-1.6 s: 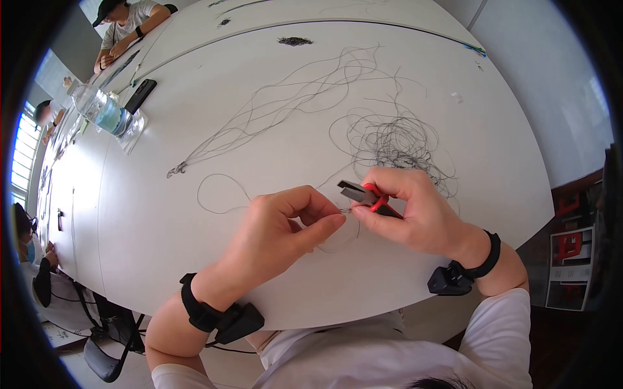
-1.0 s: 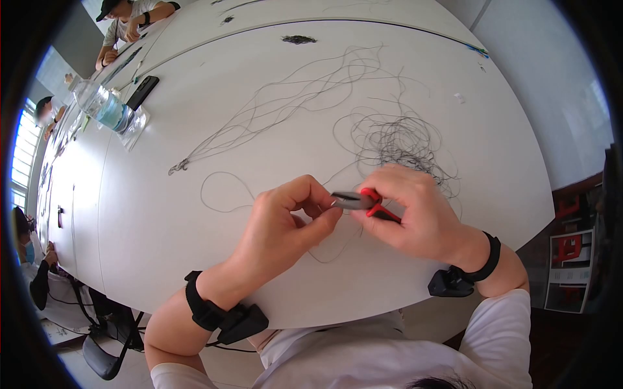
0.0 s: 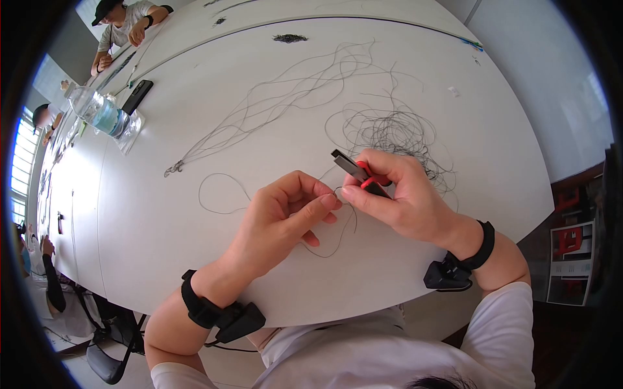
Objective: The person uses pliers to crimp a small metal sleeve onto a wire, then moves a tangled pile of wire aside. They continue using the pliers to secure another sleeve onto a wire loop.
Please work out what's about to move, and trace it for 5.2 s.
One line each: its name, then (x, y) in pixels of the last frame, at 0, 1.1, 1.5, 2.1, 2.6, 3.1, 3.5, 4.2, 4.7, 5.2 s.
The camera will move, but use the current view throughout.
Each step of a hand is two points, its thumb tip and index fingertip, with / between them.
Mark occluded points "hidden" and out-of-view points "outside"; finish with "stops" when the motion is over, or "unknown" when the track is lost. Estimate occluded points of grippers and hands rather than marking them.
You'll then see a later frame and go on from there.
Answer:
red-handled pliers: (364, 178) (367, 183) (367, 184) (368, 185) (356, 184) (350, 187) (363, 175) (363, 181) (362, 190) (374, 158)
thin wire leader with hook: (242, 188) (240, 185) (240, 185) (240, 185) (251, 180) (255, 176) (245, 175) (235, 175) (241, 178) (242, 175)
left hand: (332, 197)/(330, 200) (315, 181)/(319, 186) (315, 181)/(316, 188) (319, 184)/(320, 190) (314, 185)/(316, 191) (310, 188)/(307, 195) (301, 186)/(296, 200) (295, 177)/(307, 197) (303, 198)/(270, 224) (292, 186)/(270, 217)
right hand: (349, 193)/(356, 190) (370, 192)/(374, 176) (370, 193)/(374, 176) (372, 196)/(375, 178) (367, 191)/(373, 177) (358, 196)/(364, 183) (366, 186)/(369, 172) (362, 192)/(367, 175) (361, 199)/(368, 183) (366, 160)/(382, 153)

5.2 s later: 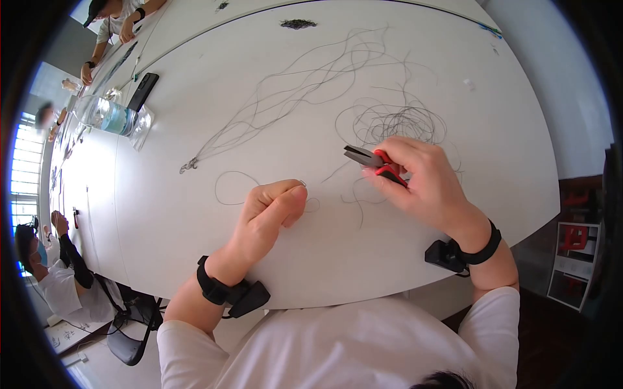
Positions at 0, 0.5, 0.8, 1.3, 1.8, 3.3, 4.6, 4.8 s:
red-handled pliers: (380, 164) (321, 184) (329, 177) (335, 180) (345, 173) (339, 210) (347, 172) (347, 172)
thin wire leader with hook: (255, 180) (259, 184) (259, 181) (261, 181) (254, 174) (256, 176) (235, 172) (235, 172)
left hand: (302, 190)/(282, 217) (296, 192)/(284, 225) (299, 191)/(288, 224) (301, 188)/(302, 220) (300, 177)/(300, 194) (309, 190)/(315, 199) (295, 171)/(300, 175) (297, 175)/(302, 178)
right hand: (372, 166)/(388, 159) (314, 204)/(316, 190) (320, 197)/(321, 184) (323, 203)/(322, 189) (329, 193)/(331, 177) (336, 197)/(329, 194) (350, 183)/(350, 166) (353, 181)/(349, 168)

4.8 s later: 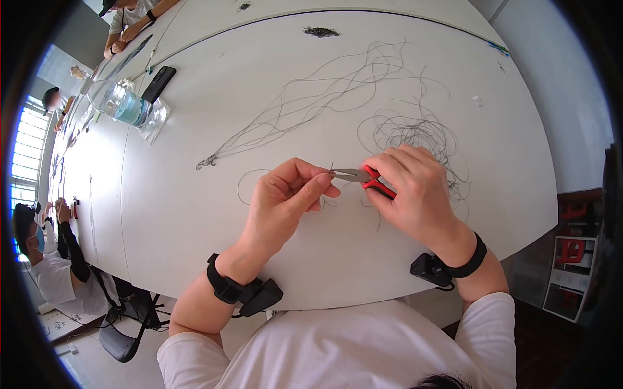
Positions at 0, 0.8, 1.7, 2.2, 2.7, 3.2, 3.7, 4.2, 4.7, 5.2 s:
red-handled pliers: (369, 177) (372, 181) (364, 185) (373, 182) (373, 181) (416, 140) (361, 183) (373, 177) stops
thin wire leader with hook: (263, 170) (264, 170) (307, 175) (276, 169) (278, 168) (276, 167) (300, 175) (300, 172) stops
left hand: (325, 177)/(328, 180) (325, 177)/(326, 181) (256, 146)/(288, 169) (323, 179)/(326, 200) (322, 187)/(309, 202) (304, 179)/(294, 201) (335, 205)/(340, 218) (329, 202)/(333, 212) (337, 203)/(336, 200) (336, 200)/(336, 199)
right hand: (374, 186)/(373, 173) (371, 190)/(375, 177) (365, 197)/(367, 184) (371, 191)/(373, 178) (370, 190)/(374, 178) (399, 143)/(403, 141) (352, 200)/(346, 187) (358, 193)/(359, 189) (355, 195)/(355, 185) (357, 192)/(357, 183)

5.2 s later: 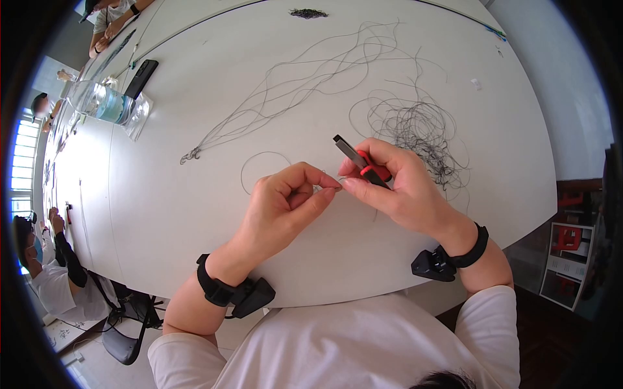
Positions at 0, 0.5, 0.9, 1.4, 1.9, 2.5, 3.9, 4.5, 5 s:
red-handled pliers: (365, 165) (367, 167) (375, 181) (369, 201) stops
thin wire leader with hook: (285, 158) (286, 158) (297, 162) (300, 169) (283, 145) (300, 167) (300, 66) (298, 71) hidden
left hand: (328, 191)/(328, 190) (328, 192)/(327, 194) (292, 152)/(297, 163) (294, 160)/(297, 167) (288, 159)/(282, 158) (293, 163)/(288, 146) (178, 152)/(176, 152) (184, 138)/(187, 144) (261, 154)/(262, 155)
right hand: (351, 182)/(351, 172) (351, 185)/(352, 175) (375, 192)/(375, 176) (338, 192)/(336, 178) (287, 147)/(290, 149) (322, 157)/(308, 154) (443, 21)/(445, 18) (408, 192)/(409, 174) (388, 214)/(385, 197)

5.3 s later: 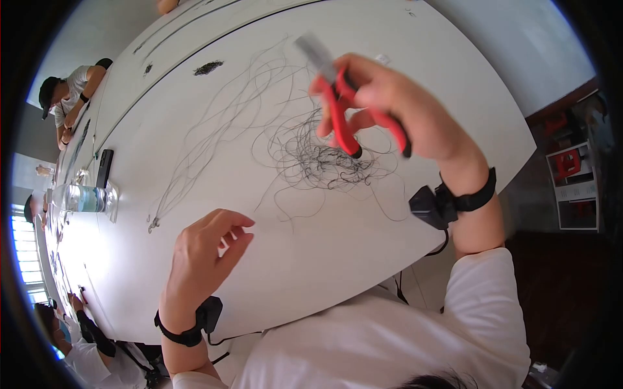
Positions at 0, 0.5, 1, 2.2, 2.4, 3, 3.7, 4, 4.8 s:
red-handled pliers: (342, 91) (356, 80) (349, 87) (389, 87) (329, 146) (269, 168) (247, 180) (272, 156) (264, 185)
tangled pile of wire: (321, 156) (321, 156) (321, 156) (357, 124) (351, 105) (349, 113) stops
thin wire strand with sleeve: hidden hidden (332, 158) (219, 243) (210, 229) (186, 217) (179, 218) stops
left hand: (242, 233)/(241, 224) (303, 180)/(305, 176) (318, 157)/(321, 152) (38, 261)/(34, 248) (188, 202)/(188, 196) (252, 212)/(250, 190) (241, 209)/(236, 187) (232, 203)/(231, 184) (234, 208)/(232, 184)
right hand: (354, 99)/(317, 103) (354, 91)/(352, 78) (352, 100)/(348, 83) (399, 102)/(397, 91) (351, 157)/(334, 141) (273, 199)/(276, 169) (250, 195)/(250, 179) (290, 156)/(263, 144) (283, 177)/(260, 170)

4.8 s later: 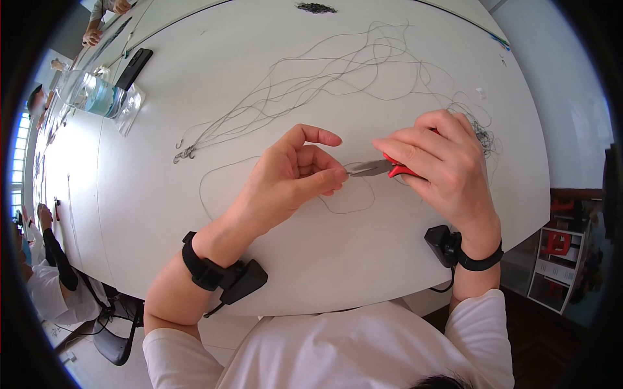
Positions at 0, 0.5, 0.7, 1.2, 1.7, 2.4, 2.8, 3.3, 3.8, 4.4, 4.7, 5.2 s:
red-handled pliers: (391, 166) (390, 165) (389, 165) (390, 164) (387, 164) (387, 163) (391, 155) (390, 151) (385, 156) (386, 157) (389, 162) (386, 171)
left hand: (339, 175)/(335, 146) (340, 170)/(334, 144) (341, 171)/(335, 145) (339, 167)/(334, 144) (340, 166)/(335, 144) (336, 165)/(336, 143) (332, 154)/(333, 138) (331, 152)/(332, 137) (331, 152)/(332, 137) (339, 159)/(337, 163) (341, 165)/(335, 167) (342, 173)/(332, 173)
right hand: (403, 165)/(392, 148) (401, 160)/(393, 148) (399, 159)/(392, 149) (400, 157)/(392, 147) (396, 159)/(391, 149) (398, 160)/(390, 148) (397, 158)/(390, 140) (396, 156)/(391, 139) (392, 158)/(388, 140) (394, 161)/(389, 144) (397, 167)/(385, 145) (379, 189)/(370, 167)

